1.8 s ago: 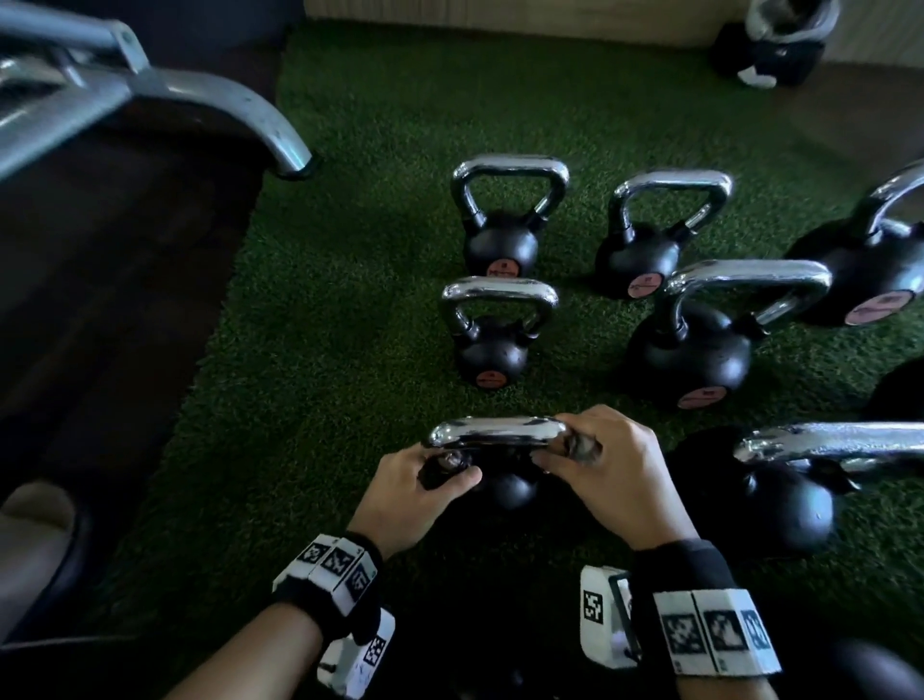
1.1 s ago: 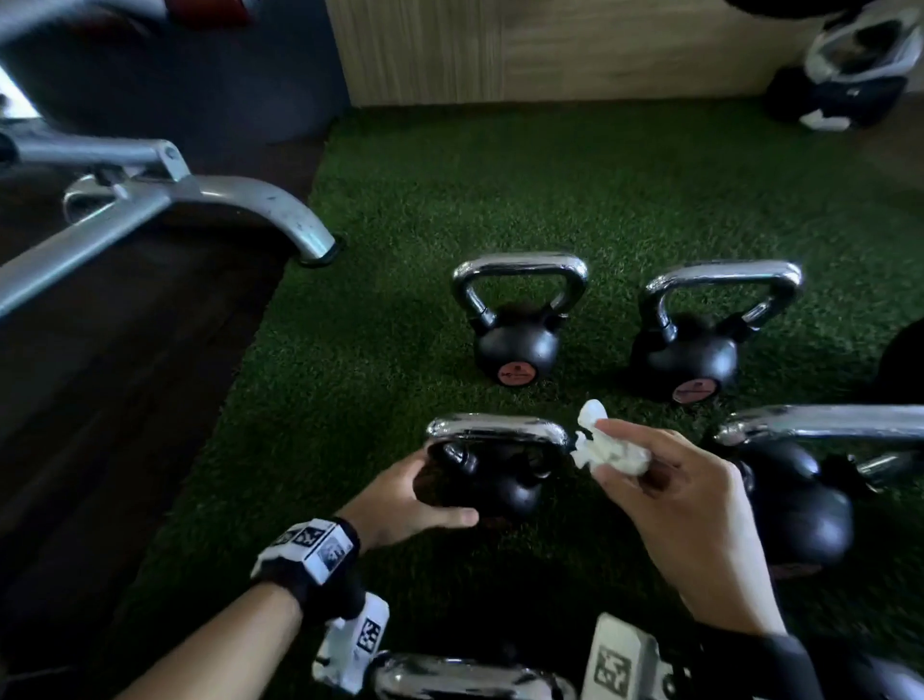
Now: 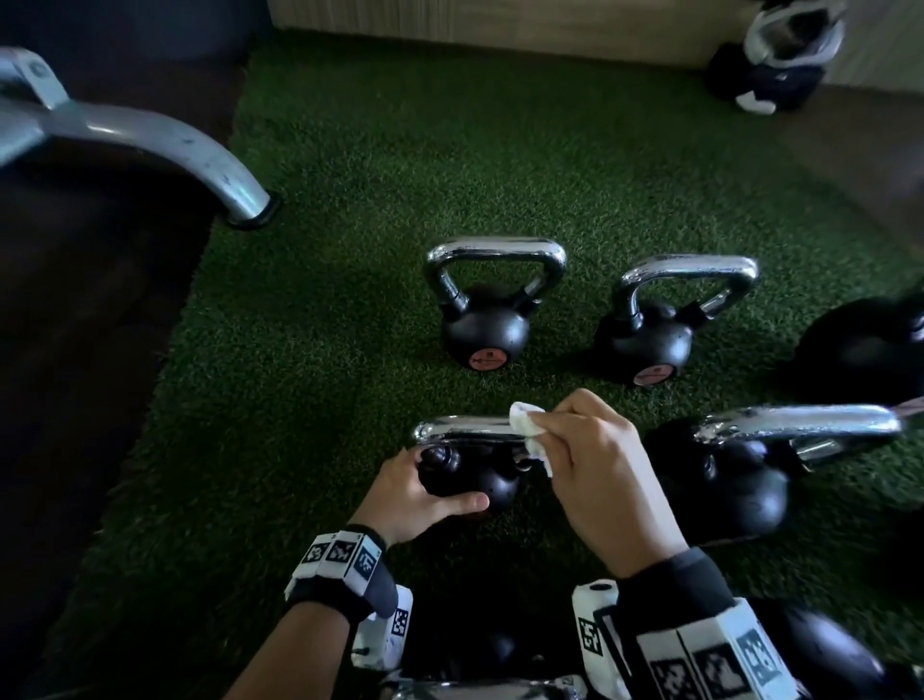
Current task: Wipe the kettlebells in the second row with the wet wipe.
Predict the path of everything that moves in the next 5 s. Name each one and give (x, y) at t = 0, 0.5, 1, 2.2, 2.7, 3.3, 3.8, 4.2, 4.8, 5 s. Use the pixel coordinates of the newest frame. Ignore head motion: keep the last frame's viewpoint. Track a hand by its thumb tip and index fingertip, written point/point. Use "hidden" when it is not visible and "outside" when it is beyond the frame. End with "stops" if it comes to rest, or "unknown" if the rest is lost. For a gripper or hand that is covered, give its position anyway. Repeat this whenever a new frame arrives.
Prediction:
white wet wipe: (530, 430) (556, 448) (569, 458) (498, 427) (422, 429) (425, 473) (455, 421) (455, 429) (455, 398) (458, 443)
small black kettlebell with chrome handle: (475, 462) (476, 463) (473, 465) (497, 464) (486, 463) (485, 462) stops
left hand: (486, 503)/(462, 456) (485, 504)/(459, 454) (412, 507)/(434, 448) (496, 425)/(505, 397) (412, 435)/(417, 397) (417, 470)/(424, 449) (452, 414)/(458, 408) (458, 403)/(464, 410) (454, 391)/(458, 375) (456, 433)/(464, 416)
right hand: (546, 433)/(522, 418) (566, 439)/(547, 432) (565, 455)/(566, 449) (506, 488)/(516, 450) (500, 478)/(511, 456) (503, 475)/(514, 455) (507, 517)/(501, 496) (480, 466)/(488, 426) stops

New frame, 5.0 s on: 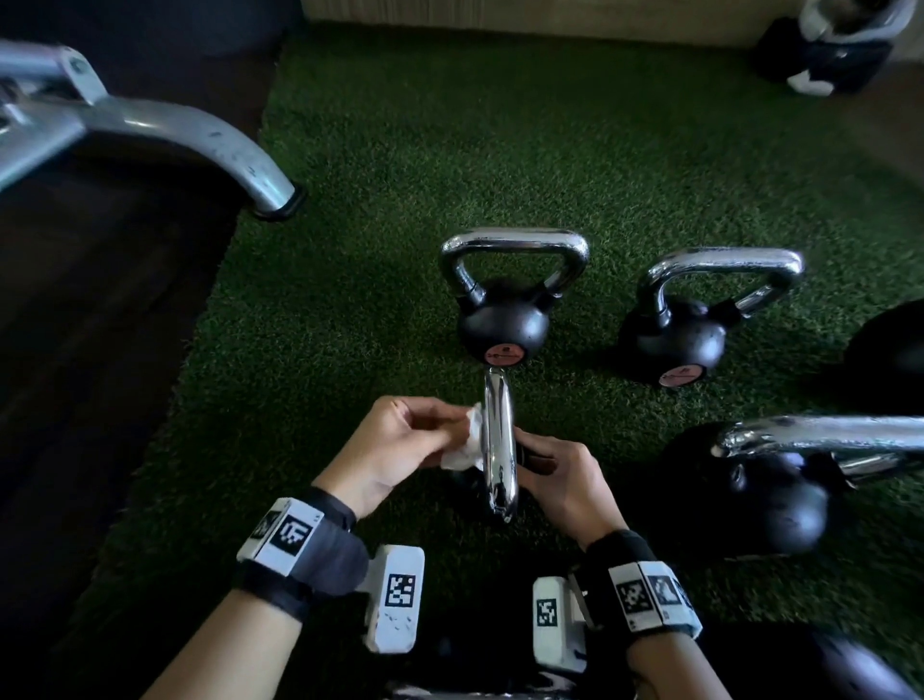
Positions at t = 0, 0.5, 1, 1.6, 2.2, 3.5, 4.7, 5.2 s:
white wet wipe: (466, 440) (471, 463) (476, 510) (433, 401) (535, 395) (501, 399) (481, 489) (490, 469)
left hand: (464, 430)/(473, 413) (469, 464)/(467, 449) (480, 512)/(478, 498) (421, 396)/(423, 379) (460, 471)/(470, 390) (510, 497)/(503, 421) (492, 517)/(490, 425) (493, 516)/(495, 432)
right hand: (494, 466)/(504, 430) (493, 466)/(501, 432) (494, 465)/(502, 430) (508, 408)/(514, 375) (527, 399)/(534, 383) (512, 403)/(501, 379) (473, 478)/(465, 480) (481, 457)/(473, 450)

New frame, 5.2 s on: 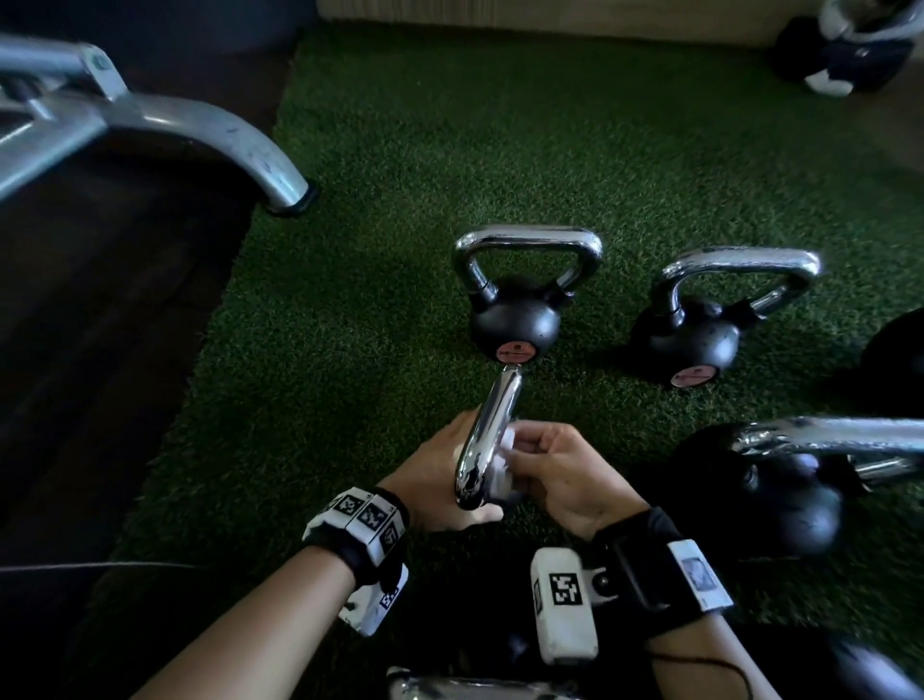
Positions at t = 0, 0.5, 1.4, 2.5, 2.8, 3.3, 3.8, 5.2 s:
white wet wipe: (501, 465) (515, 419) (521, 436) (584, 449) (625, 388) (637, 256) (556, 212) (583, 311)
left hand: (504, 511)/(505, 429) (500, 513)/(507, 414) (494, 528)/(502, 419) (430, 477)/(481, 390) (410, 355)/(434, 328) (484, 336)/(457, 305) (506, 284)/(485, 295) (493, 306)/(470, 322)
right hand: (493, 452)/(484, 446) (513, 417)/(515, 407) (513, 427)/(523, 424) (540, 472)/(561, 449) (611, 418)/(598, 374) (627, 269)/(619, 228) (554, 221)/(554, 190) (570, 306)/(570, 304)

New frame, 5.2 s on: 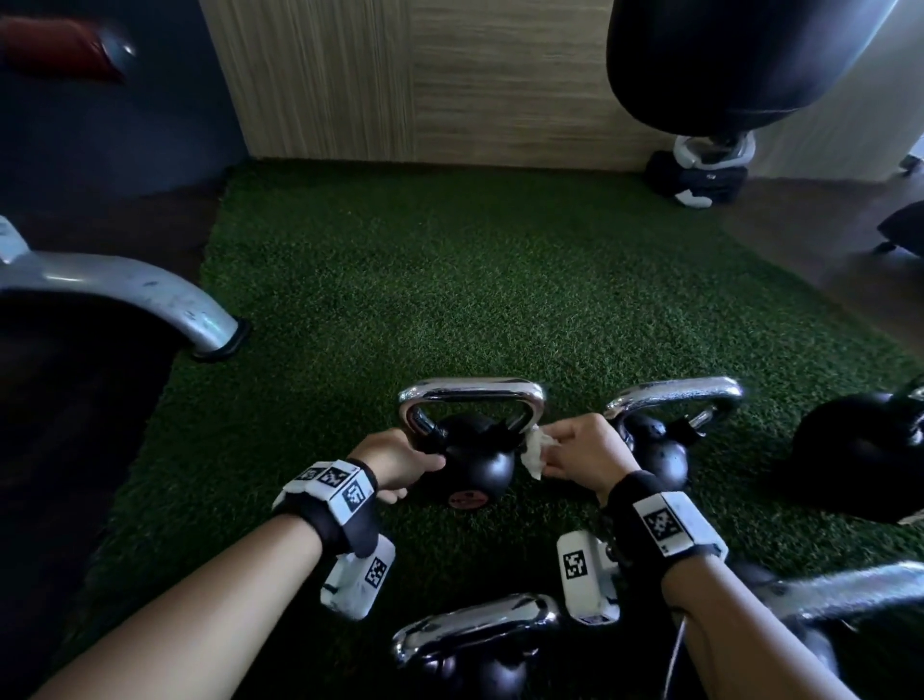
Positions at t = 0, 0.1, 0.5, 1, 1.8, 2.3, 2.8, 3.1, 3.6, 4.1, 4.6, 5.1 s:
white wet wipe: (537, 452) (532, 458) (465, 430) (462, 363) (395, 407) (416, 449) (437, 411) (454, 391) (456, 370) (465, 383) (461, 427) (459, 486)
left hand: (444, 454)/(422, 473) (435, 451)/(428, 465) (452, 402)/(474, 405) (463, 365)/(466, 345) (384, 404)/(403, 388) (419, 438)/(426, 451) (447, 399)/(441, 411) (457, 404)/(458, 395) (459, 377)/(459, 372) (456, 397)/(464, 378) (454, 440)/(451, 429) (463, 492)/(470, 477)
right hand: (524, 450)/(522, 444) (515, 460)/(520, 458) (478, 434)/(472, 416) (506, 448)/(527, 418) (487, 450)/(504, 442) (489, 449)/(504, 437) (523, 498)/(515, 480) (496, 465)/(489, 446) (472, 457)/(485, 426) (473, 461)/(488, 430) (476, 457)/(484, 428) (482, 459)/(489, 429)

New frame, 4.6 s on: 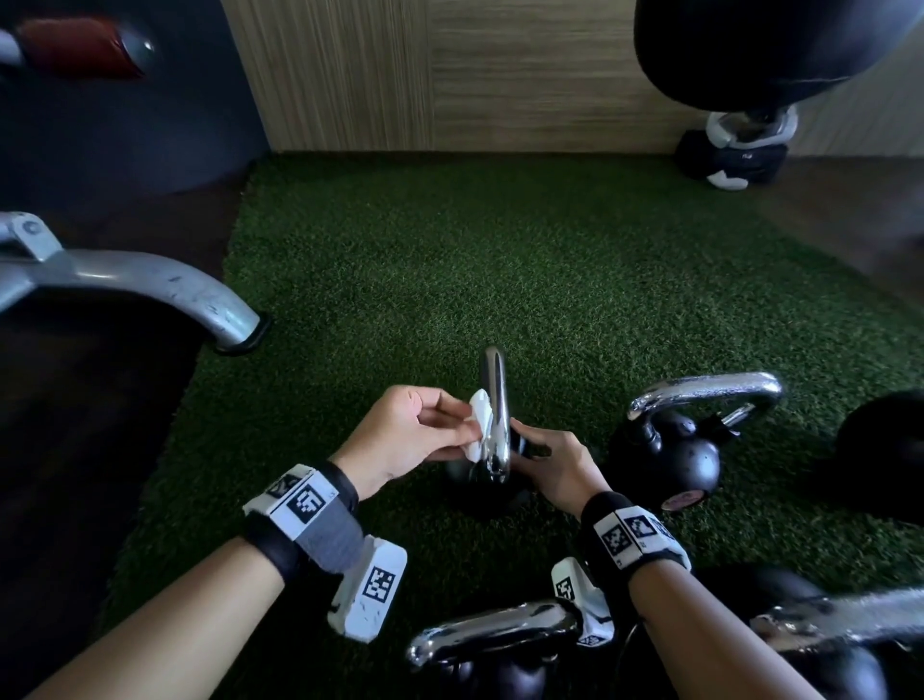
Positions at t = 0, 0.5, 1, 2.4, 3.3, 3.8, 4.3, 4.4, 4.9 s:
white wet wipe: (478, 424) (476, 485) (455, 406) (526, 401) (510, 360) (490, 382) (467, 443) (467, 443) (486, 467)
left hand: (471, 438)/(468, 427) (481, 491)/(488, 476) (450, 415)/(446, 404) (490, 474)/(483, 425) (501, 493)/(482, 438) (494, 487)/(483, 436) (493, 479)/(491, 427) (488, 478)/(489, 435) (489, 496)/(483, 442)
right hand: (494, 455)/(503, 423) (500, 456)/(508, 424) (522, 411)/(517, 378) (514, 400)/(530, 384) (509, 365)/(512, 347) (487, 388)/(488, 369) (465, 453)/(476, 433) (467, 452)/(481, 433) (478, 460)/(466, 448)

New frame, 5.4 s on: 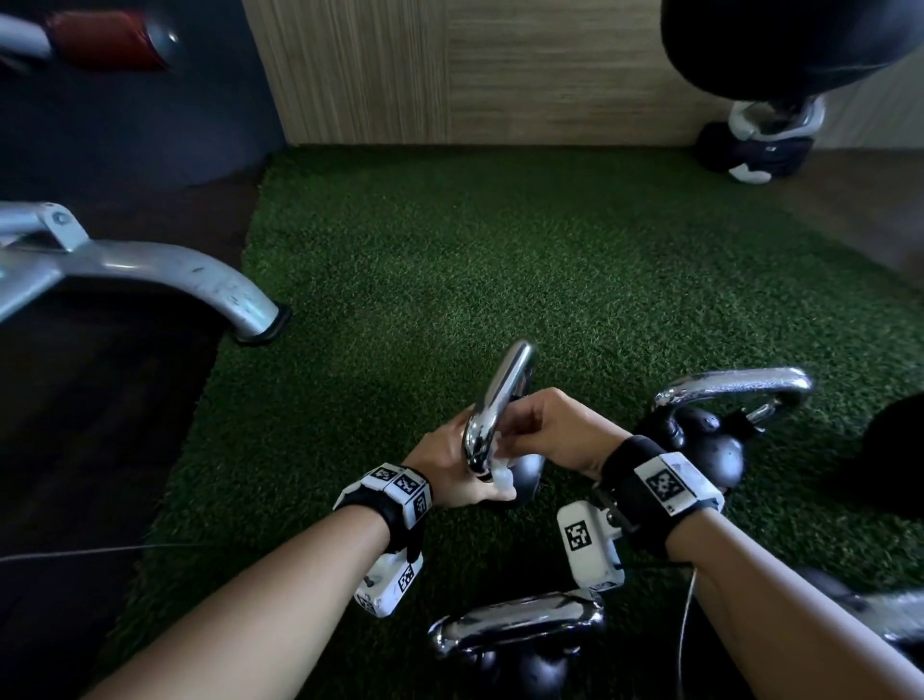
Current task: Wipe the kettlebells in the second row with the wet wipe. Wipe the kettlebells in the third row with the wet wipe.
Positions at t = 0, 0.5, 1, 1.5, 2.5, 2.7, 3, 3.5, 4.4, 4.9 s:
white wet wipe: (500, 469) (502, 431) (525, 378) (535, 362) (543, 348) (538, 368) (556, 396) (615, 385) outside outside
small black kettlebell with chrome handle: (502, 430) (505, 431) (507, 426) (509, 429) (508, 428) (509, 430) (492, 436) (501, 446) (489, 417) (489, 417)
left hand: (510, 495)/(503, 442) (514, 493)/(509, 417) (517, 494)/(503, 415) (516, 494)/(497, 409) (507, 449)/(499, 380) (496, 439)/(499, 401) (451, 420)/(486, 353) (458, 427)/(462, 379) (670, 471)/(640, 457) (659, 462)/(606, 447)
right hand: (497, 454)/(484, 442) (504, 435)/(499, 416) (509, 395)/(525, 376) (521, 371)/(535, 366) (547, 346)/(540, 327) (538, 365)/(513, 337) (545, 388)/(539, 353) (610, 393)/(603, 360) outside outside

